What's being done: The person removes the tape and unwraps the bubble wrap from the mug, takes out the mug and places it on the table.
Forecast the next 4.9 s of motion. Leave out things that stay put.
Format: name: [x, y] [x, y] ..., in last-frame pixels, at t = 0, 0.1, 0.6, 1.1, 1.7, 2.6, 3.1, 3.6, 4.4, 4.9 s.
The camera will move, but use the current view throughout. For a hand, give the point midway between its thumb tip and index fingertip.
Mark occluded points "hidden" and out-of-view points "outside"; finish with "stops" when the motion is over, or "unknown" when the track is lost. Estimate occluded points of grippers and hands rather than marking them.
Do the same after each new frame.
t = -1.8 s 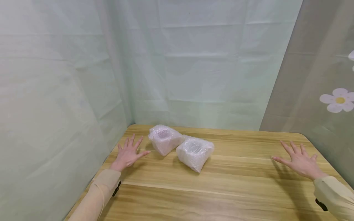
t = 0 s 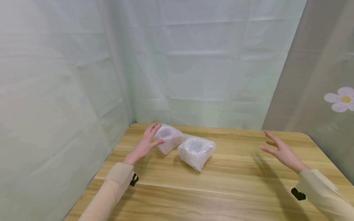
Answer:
clear bubble wrap sheet: [196, 152] [196, 152] [196, 152] [196, 152] [196, 152] [196, 152] [197, 151] [199, 152] [205, 153] [209, 153]
white ceramic mug: [195, 150] [195, 150] [195, 150] [195, 150] [195, 150] [195, 150] [196, 150] [198, 150] [204, 151] [208, 151]
left hand: [157, 132] [159, 133] [167, 137] [172, 140] [176, 143] [180, 146] [180, 147] [183, 146] [189, 147] [194, 147]
right hand: [258, 138] [255, 139] [243, 138] [233, 139] [220, 142] [211, 144] [206, 145] [208, 145] [215, 147] [219, 147]

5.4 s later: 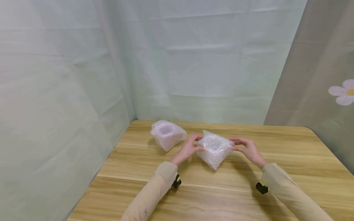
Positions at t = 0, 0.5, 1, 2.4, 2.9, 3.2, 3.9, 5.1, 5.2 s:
clear bubble wrap sheet: [215, 150] [219, 150] [221, 150] hidden [222, 150] stops
white ceramic mug: [213, 148] [218, 148] [220, 148] hidden [220, 149] stops
right hand: [225, 144] [229, 145] [233, 145] [225, 140] [223, 142] stops

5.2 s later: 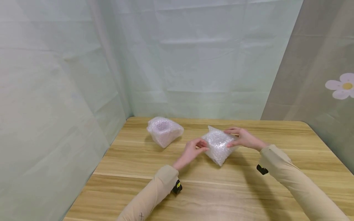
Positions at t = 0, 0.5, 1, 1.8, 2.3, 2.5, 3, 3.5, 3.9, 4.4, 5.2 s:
left hand: [202, 148] [204, 148] [204, 148] [204, 149] [201, 151] [200, 155] [200, 156] [199, 145] [197, 139] [194, 136] [200, 135]

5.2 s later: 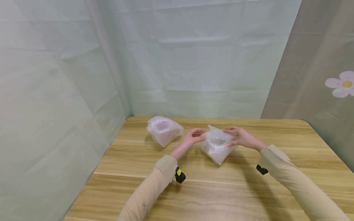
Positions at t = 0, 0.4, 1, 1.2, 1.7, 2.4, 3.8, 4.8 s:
right hand: [219, 138] [220, 138] [219, 138] [219, 138] [221, 136] [227, 128] [236, 128] [224, 136]

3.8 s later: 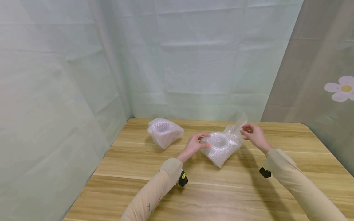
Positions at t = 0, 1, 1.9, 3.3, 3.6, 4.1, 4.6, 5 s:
left hand: [205, 141] [205, 141] [206, 141] [195, 133] [195, 135] [194, 134] [194, 134] [203, 137]
right hand: [236, 130] [225, 139] [222, 143] stops

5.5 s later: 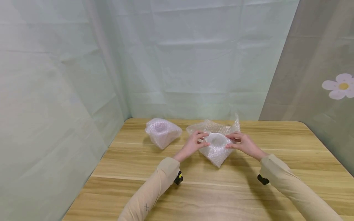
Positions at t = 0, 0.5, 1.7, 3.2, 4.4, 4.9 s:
clear bubble wrap sheet: [217, 143] [217, 143] [219, 144] [230, 147] [233, 149] [234, 149]
right hand: [221, 142] [220, 139] [220, 134] [245, 145] [254, 153] [258, 159]

